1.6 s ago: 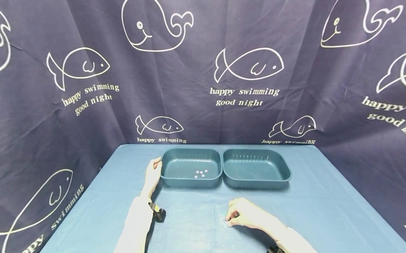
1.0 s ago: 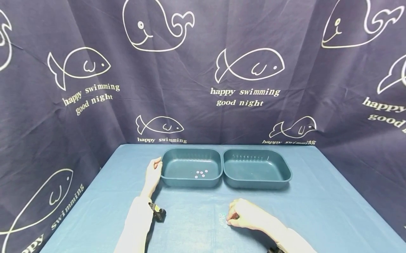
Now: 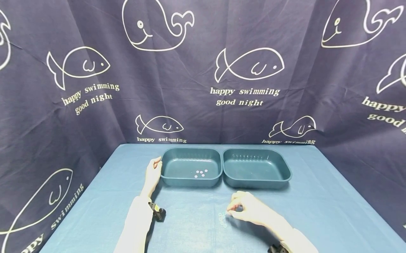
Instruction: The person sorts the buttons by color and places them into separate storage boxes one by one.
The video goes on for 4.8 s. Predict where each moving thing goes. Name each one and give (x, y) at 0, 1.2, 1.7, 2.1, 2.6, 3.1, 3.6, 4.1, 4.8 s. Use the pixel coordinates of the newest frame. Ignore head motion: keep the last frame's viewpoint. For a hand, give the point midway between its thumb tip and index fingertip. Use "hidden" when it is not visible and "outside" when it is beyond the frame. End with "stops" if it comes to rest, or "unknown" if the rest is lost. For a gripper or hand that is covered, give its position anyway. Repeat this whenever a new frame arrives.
small pink button: (227, 212) (224, 196) (219, 187) (216, 182) (213, 177) (210, 174) stops
right hand: (232, 215) (228, 198) (224, 191) (220, 184) (217, 179) (214, 176) (214, 173) stops

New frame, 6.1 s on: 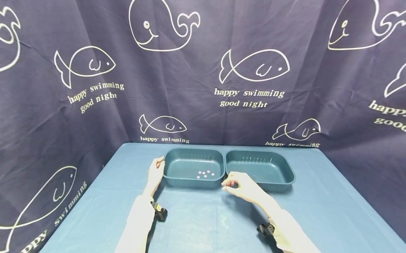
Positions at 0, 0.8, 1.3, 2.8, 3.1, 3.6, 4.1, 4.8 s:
right hand: (227, 189) (229, 201) (230, 206) (230, 218) stops

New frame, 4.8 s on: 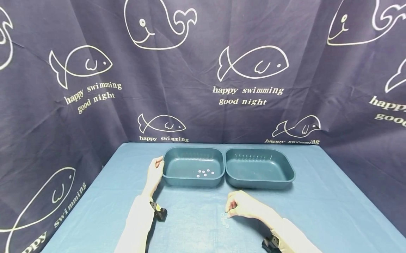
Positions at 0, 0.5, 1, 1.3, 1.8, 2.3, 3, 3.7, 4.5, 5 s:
small light blue button: (226, 214) (226, 213) (226, 213) (228, 208) (231, 198) (233, 183) (239, 170) (244, 166) (249, 164) (248, 174)
right hand: (232, 216) (232, 214) (233, 212) (234, 208) (236, 198) (238, 183) (244, 171) (250, 166) (256, 166) (258, 165)

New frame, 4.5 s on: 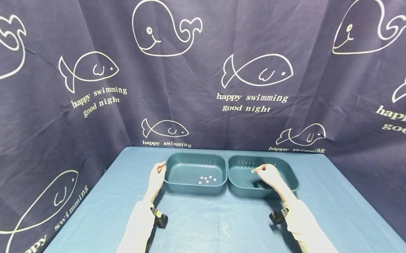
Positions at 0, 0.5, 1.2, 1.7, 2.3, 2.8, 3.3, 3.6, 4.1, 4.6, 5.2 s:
small light blue button: (252, 171) (251, 181) stops
right hand: (259, 173) (262, 173) (259, 174) (255, 173) (245, 180) (236, 192) (232, 206) (231, 211) (230, 221) (231, 228) (231, 230)

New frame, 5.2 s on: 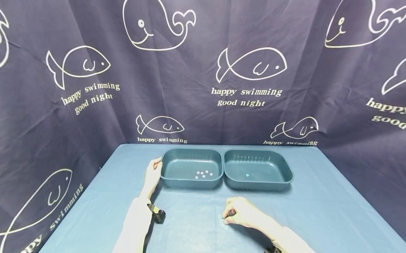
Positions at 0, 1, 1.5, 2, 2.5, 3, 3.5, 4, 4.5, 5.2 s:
small light blue button: (223, 219) (223, 218) (224, 212) (228, 200) (236, 190) (245, 180) (251, 172) (255, 170) (257, 169) (254, 177)
right hand: (228, 223) (228, 222) (229, 213) (234, 203) (240, 193) (249, 183) (255, 174) (260, 171) (263, 169) (264, 168)

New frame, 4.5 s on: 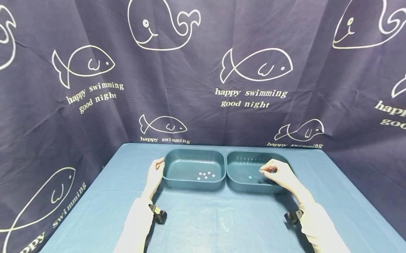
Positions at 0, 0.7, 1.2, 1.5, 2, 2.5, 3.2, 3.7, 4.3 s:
small light blue button: (261, 171) (257, 179) stops
right hand: (266, 172) (267, 171) (267, 171) (266, 171) (260, 175) (251, 185) (239, 200) (233, 212) (230, 223)

